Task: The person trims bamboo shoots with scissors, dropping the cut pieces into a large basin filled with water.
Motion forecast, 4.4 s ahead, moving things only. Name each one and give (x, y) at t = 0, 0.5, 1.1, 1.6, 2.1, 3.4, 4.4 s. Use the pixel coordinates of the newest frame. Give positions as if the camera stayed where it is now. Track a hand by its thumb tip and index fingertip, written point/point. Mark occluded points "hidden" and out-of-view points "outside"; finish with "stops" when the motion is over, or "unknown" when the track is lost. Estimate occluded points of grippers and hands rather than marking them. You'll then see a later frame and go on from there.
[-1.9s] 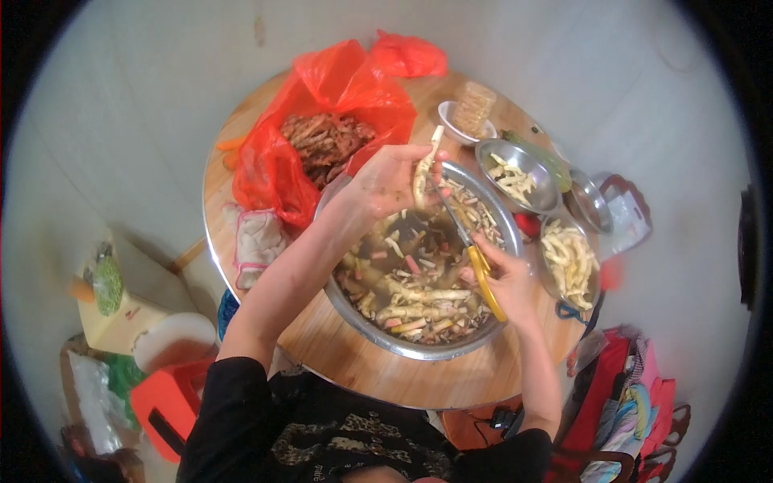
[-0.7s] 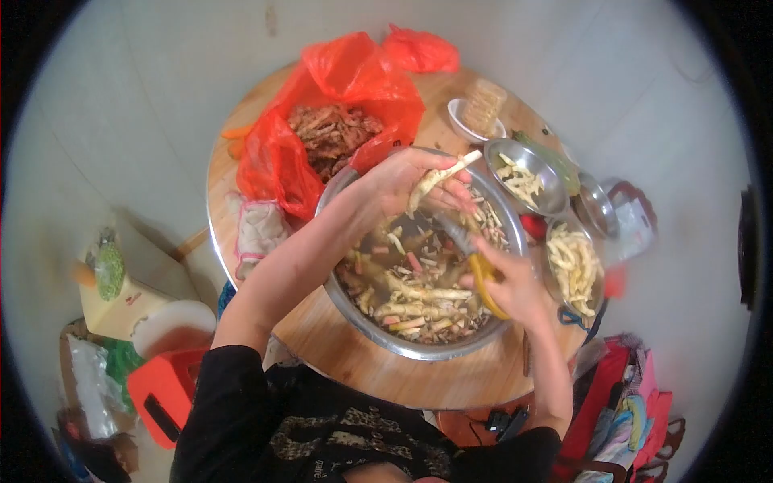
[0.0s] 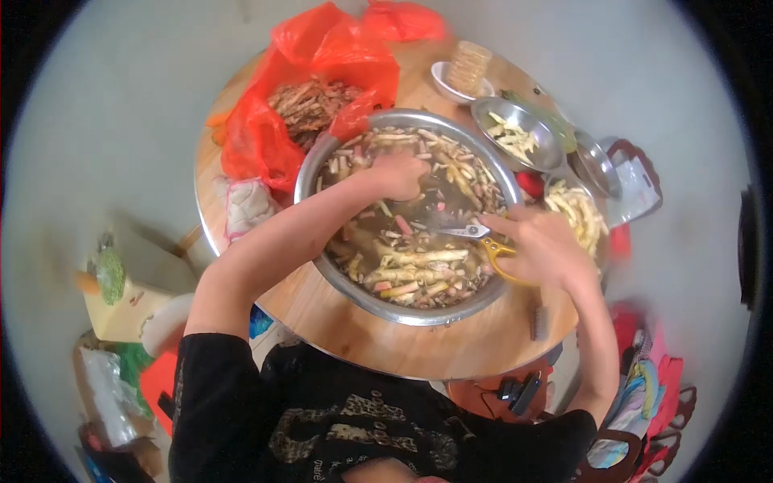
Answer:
yellow-handled scissors: (486, 239) (543, 228) (502, 171) (520, 166) (555, 156) (538, 150) (509, 245)
slender peeled pale shoot: (425, 165) (396, 154) (476, 164) (493, 152) (531, 154) hidden hidden
knobbly branched yellowish shoot: hidden hidden hidden hidden hidden (441, 169) (429, 194)
left hand: (416, 185)/(421, 174) (408, 143)/(401, 142) (466, 139)/(464, 144) (410, 176)/(419, 162) (438, 171)/(432, 148) (456, 166)/(457, 155) (447, 191)/(461, 178)
right hand: (500, 259)/(492, 216) (542, 256)/(557, 206) (490, 182)/(495, 163) (500, 176)/(513, 158) (539, 162)/(550, 147) (528, 159)/(535, 143) (492, 271)/(514, 225)

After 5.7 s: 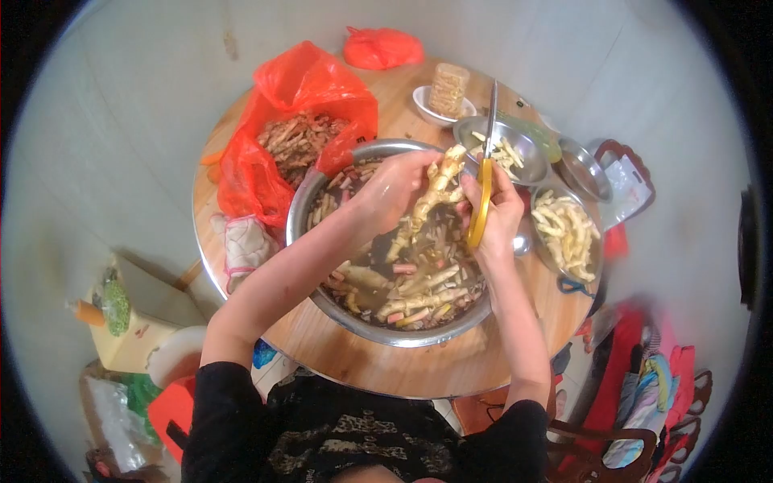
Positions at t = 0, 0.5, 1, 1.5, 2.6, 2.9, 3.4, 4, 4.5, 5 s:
yellow-handled scissors: (487, 167) (475, 180) (483, 177) (488, 176) (498, 171) (498, 171) (495, 175) (518, 175) (495, 173) (508, 176)
knobbly branched yellowish shoot: (429, 199) (434, 205) (431, 207) (436, 205) (443, 206) (449, 199) (447, 197) (454, 193) stops
left hand: (436, 157)/(452, 166) (450, 175)/(441, 176) (431, 172)/(430, 182) (432, 181)/(422, 158) (439, 211)/(458, 204) (451, 207)/(462, 178) (450, 204)/(451, 190) (419, 205)/(417, 199) (438, 204)/(446, 189) (428, 232)/(424, 228)
right hand: (464, 179)/(479, 160) (466, 204)/(484, 165) (463, 190)/(489, 165) (465, 190)/(491, 166) (478, 181)/(490, 161) (475, 182)/(491, 163) (472, 187)/(489, 165) (496, 178)/(514, 167) (476, 185)/(494, 169) (489, 183)/(508, 170)

